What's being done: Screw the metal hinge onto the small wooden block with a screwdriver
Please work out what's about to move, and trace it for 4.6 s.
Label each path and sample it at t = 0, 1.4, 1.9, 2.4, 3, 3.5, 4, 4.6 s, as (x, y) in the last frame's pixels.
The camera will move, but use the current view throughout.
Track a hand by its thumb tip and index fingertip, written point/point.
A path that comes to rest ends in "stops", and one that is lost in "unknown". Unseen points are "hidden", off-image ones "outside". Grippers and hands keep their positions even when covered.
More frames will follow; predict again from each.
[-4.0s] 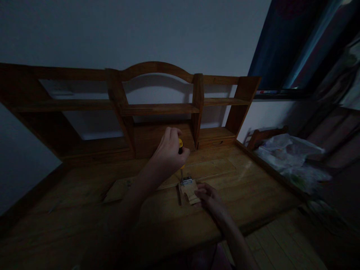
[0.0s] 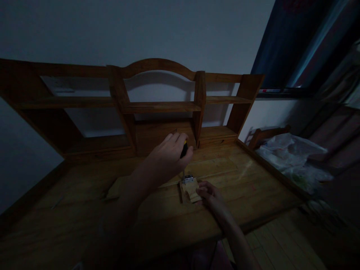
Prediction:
left hand: (190, 150)/(191, 143) (195, 151)/(187, 145) (193, 151)/(188, 143) (195, 152)/(192, 138) (194, 152)/(193, 136) (193, 153)/(192, 139) (194, 155)/(190, 142) (194, 151)/(191, 145)

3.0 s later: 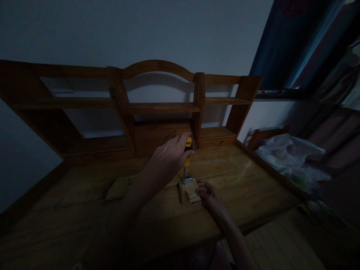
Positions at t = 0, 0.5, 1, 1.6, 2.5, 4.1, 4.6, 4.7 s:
left hand: (193, 152)/(192, 137) (192, 154)/(192, 140) (193, 155)/(189, 143) (193, 152)/(191, 145) (197, 153)/(196, 144) (193, 147)/(191, 144) (194, 147)/(192, 138) (195, 147)/(193, 140)

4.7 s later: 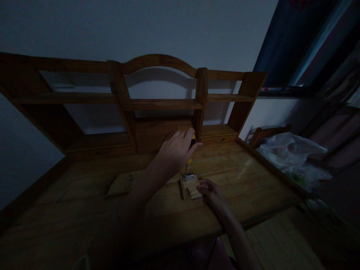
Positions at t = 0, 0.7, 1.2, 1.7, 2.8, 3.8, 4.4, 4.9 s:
yellow and black screwdriver: (191, 151) (191, 146) (189, 149) (191, 148) (187, 148) (183, 167) (186, 151) (187, 149)
left hand: (197, 144)/(195, 137) (195, 143)/(196, 140) (194, 147)/(196, 139) (199, 149)/(197, 139) (188, 149)/(193, 140) (187, 145)/(193, 136) (197, 148)/(185, 144) (190, 147)/(189, 135)

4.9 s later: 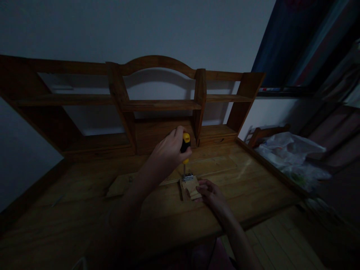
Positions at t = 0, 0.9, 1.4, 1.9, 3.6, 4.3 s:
left hand: (189, 148)/(188, 136) (187, 149)/(190, 145) (185, 145)/(188, 139) (193, 144)/(187, 140) (184, 150)/(181, 143) (184, 151)/(181, 143)

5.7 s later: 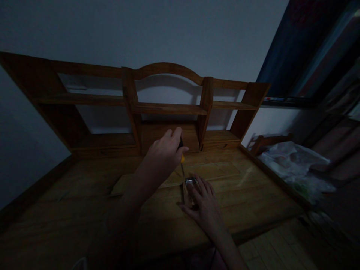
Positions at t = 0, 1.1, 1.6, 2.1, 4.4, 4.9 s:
yellow and black screwdriver: (182, 154) (204, 168) (212, 170) (216, 164) (212, 168) (209, 169)
left hand: (187, 149)/(183, 140) (128, 155)/(126, 151) (66, 197)/(63, 200) (178, 159)/(181, 159) unknown
right hand: (184, 205)/(187, 184) (202, 166)/(198, 152) (209, 170)/(207, 156) (210, 166)/(210, 155) (203, 171)/(209, 163) (200, 173)/(206, 165)

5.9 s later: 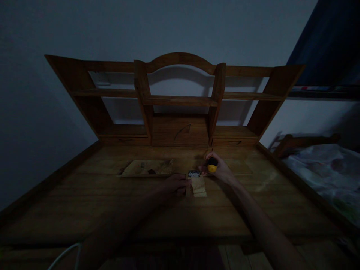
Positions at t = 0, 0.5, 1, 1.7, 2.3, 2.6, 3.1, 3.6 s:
yellow and black screwdriver: (212, 164) (209, 165) (208, 165) (207, 167) (207, 166) (208, 167) (206, 167) (212, 171)

